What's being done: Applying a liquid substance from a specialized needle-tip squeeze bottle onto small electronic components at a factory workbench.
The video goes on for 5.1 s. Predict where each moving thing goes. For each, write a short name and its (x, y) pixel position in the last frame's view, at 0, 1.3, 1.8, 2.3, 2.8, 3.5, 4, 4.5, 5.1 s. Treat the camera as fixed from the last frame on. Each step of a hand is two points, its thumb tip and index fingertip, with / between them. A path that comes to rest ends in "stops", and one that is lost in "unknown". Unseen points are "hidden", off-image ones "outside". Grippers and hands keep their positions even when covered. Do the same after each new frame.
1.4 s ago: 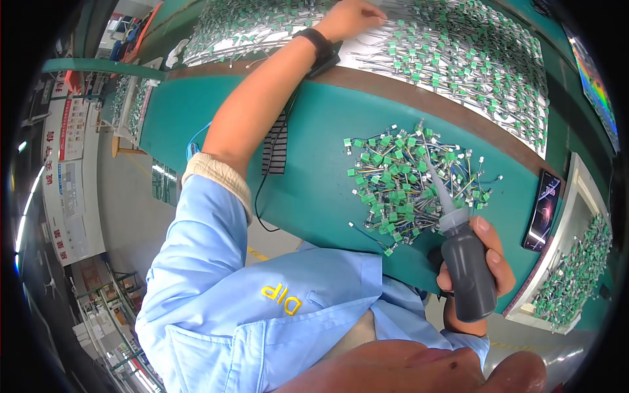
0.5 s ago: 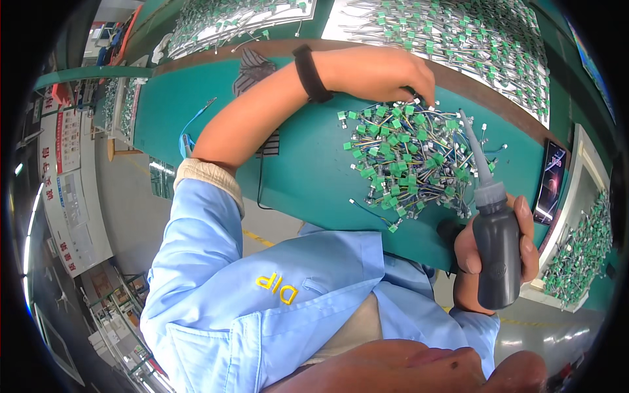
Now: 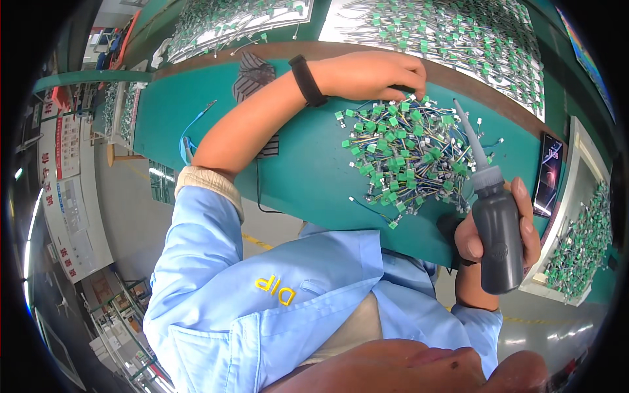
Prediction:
dark needle-tip squeeze bottle: (495, 223) (496, 183) (510, 197) (484, 242) (480, 239) (483, 237) (479, 248) (471, 244) (463, 248)
green wired electronic component: hidden (449, 184) (410, 163) (407, 153) (406, 153) (407, 151) (401, 150) stops
left hand: (405, 100)/(418, 94) (441, 190)/(462, 135) (419, 159)/(421, 163) (412, 147)/(412, 146) (411, 145)/(412, 143) (411, 144)/(414, 142) (405, 143)/(403, 140) stops
right hand: (473, 248)/(531, 217) (457, 180)/(516, 187) (476, 201)/(533, 199) (469, 283)/(520, 232) (456, 271)/(518, 228) (470, 271)/(518, 222) (456, 266)/(515, 239) (441, 273)/(502, 241) (433, 272)/(503, 249)

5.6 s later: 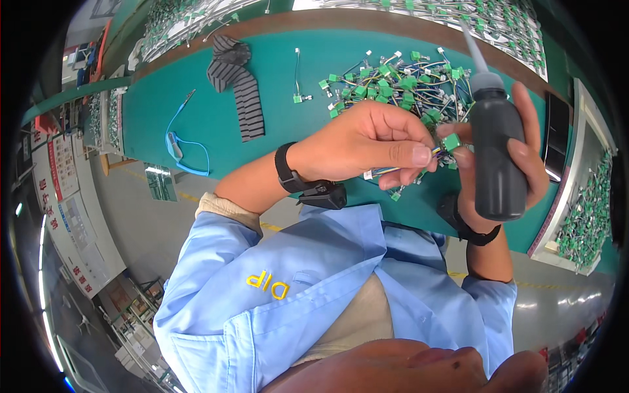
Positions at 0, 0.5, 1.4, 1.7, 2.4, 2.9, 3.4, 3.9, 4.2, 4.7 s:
dark needle-tip squeeze bottle: (495, 140) (525, 227) (498, 217) (498, 214) (498, 216) (504, 214) (504, 206) (506, 204) (511, 205) (509, 194)
green wired electronic component: (423, 157) (409, 131) (408, 111) (407, 109) (409, 110) (362, 44) hidden hidden hidden hidden
green wired electronic component: (297, 79) (297, 79) (297, 79) (297, 79) (297, 79) (297, 79) (297, 79) (297, 79) (297, 79) (287, 90)
left hand: (426, 151)/(427, 163) (415, 120)/(419, 125) (413, 115)/(416, 119) (410, 114)/(415, 117) (410, 109)/(417, 116) (351, 44)/(372, 49) outside outside (320, 30)/(324, 28) (287, 90)/(288, 83)
right hand: (463, 148)/(521, 139) (489, 230)/(553, 245) (473, 255)/(541, 212) (475, 254)/(543, 211) (472, 252)/(540, 213) (476, 249)/(543, 210) (471, 231)/(536, 189) (466, 235)/(535, 189) (489, 244)/(543, 202) (504, 222)/(543, 174)

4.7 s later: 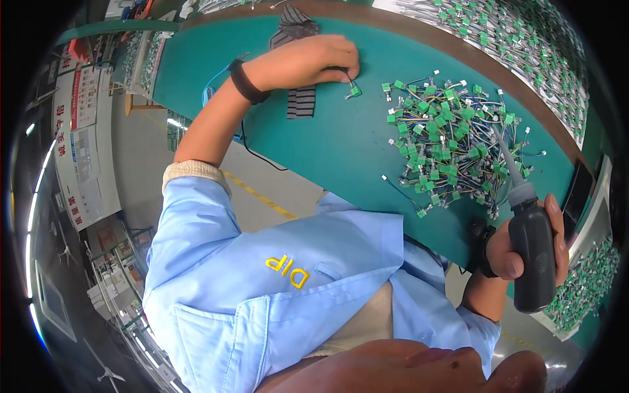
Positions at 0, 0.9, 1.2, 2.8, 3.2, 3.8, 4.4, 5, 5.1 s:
dark needle-tip squeeze bottle: (531, 242) (535, 197) (528, 190) (511, 257) (512, 255) (515, 260) (507, 264) (487, 240) (486, 239)
green wired electronic component: (350, 81) (480, 180) (473, 185) (460, 134) (461, 133) (458, 115) (451, 117) stops
left hand: (348, 80)/(351, 74) (467, 175)/(485, 151) (466, 186)/(479, 177) (454, 141)/(463, 142) (454, 140)/(463, 142) (448, 116)/(461, 136) (446, 108)/(461, 125) (448, 115)/(457, 125) (448, 115)/(456, 124)
right hand: (522, 264)/(561, 232) (501, 192)/(566, 205) (492, 185)/(557, 193) (493, 294)/(543, 263) (494, 299)/(545, 264) (496, 294)/(547, 260) (477, 289)/(542, 271) (452, 255)/(520, 253) (451, 253)/(519, 251)

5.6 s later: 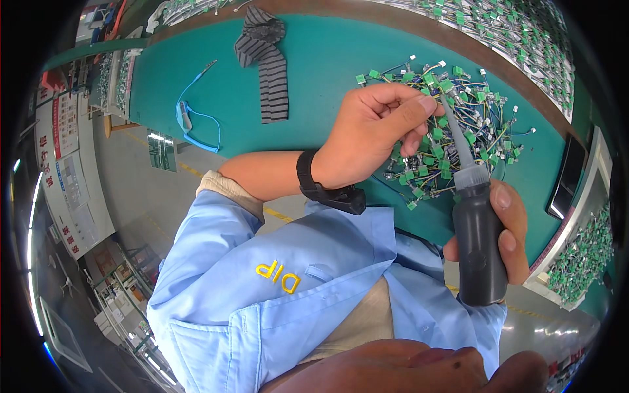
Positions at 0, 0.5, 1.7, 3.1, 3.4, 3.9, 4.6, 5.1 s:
dark needle-tip squeeze bottle: (478, 232) (479, 231) (487, 231) (519, 237) (518, 240) (523, 239) (516, 181) (514, 160)
green wired electronic component: (432, 107) (432, 107) (429, 88) hidden hidden hidden hidden hidden
green wired electronic component: hidden hidden hidden (379, 73) (379, 73) (351, 91) (449, 163) (449, 178)
left hand: (427, 103)/(437, 112) (427, 103)/(438, 111) (413, 80)/(431, 94) (425, 23)/(438, 25) (411, 63)/(430, 63) (342, 72)/(354, 70) (441, 171)/(452, 165) (444, 181)/(450, 178)
right hand: (442, 253)/(513, 235) (439, 250)/(513, 240) (450, 252)/(522, 234) (528, 265)/(550, 228) (517, 262)/(545, 232) (491, 271)/(554, 252) (478, 180)/(538, 200) (471, 166)/(536, 155)

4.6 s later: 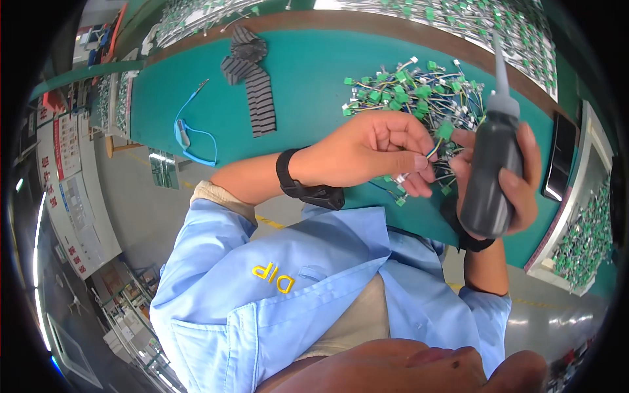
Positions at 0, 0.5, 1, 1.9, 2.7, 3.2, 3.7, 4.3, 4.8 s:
dark needle-tip squeeze bottle: (492, 160) (489, 140) (488, 140) (471, 225) (471, 225) (472, 222) (490, 162) (495, 241) (486, 231)
green wired electronic component: (429, 154) (429, 169) (419, 163) (397, 121) (395, 118) (396, 118) (427, 170) (409, 127) (408, 126)
left hand: (420, 162)/(431, 156) (426, 172)/(431, 169) (419, 159)/(423, 162) (399, 117)/(398, 116) (396, 115)/(394, 115) (393, 112)/(395, 112) (417, 167)/(424, 178) (404, 128)/(414, 132) (403, 130)/(410, 129)
right hand: (457, 166)/(516, 174) (448, 153)/(509, 131) (446, 159)/(518, 134) (436, 254)/(508, 232) (451, 249)/(508, 230) (436, 242)/(504, 216) (458, 164)/(508, 163) (475, 275)/(544, 242) (454, 259)/(520, 226)

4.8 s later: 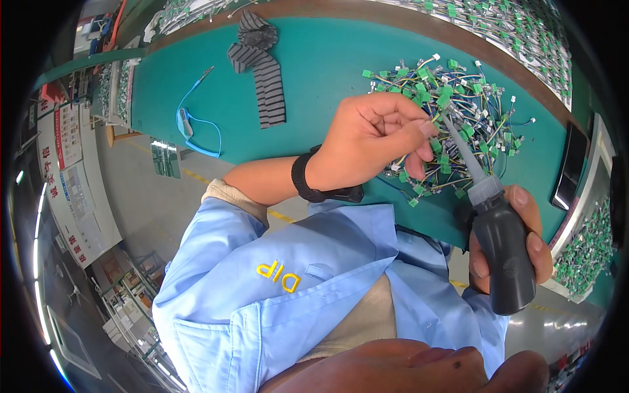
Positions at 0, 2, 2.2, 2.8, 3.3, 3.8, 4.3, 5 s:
dark needle-tip squeeze bottle: (501, 241) (520, 229) (519, 228) (535, 237) (531, 233) (545, 192) (528, 172) (503, 167)
green wired electronic component: hidden hidden hidden hidden (414, 73) (450, 135) (462, 176) (451, 172)
left hand: (422, 130)/(429, 129) outside outside (421, 37)/(441, 34) (403, 62)/(411, 56) (386, 129)/(383, 122) (418, 188)/(420, 176) (437, 181)/(441, 185)
right hand: (468, 266)/(535, 239) (482, 253)/(553, 223) (480, 254)/(554, 221) (520, 257)/(565, 225) (516, 260)/(567, 227) (506, 206)/(567, 195) (475, 180)/(550, 180) (455, 180)/(515, 177)

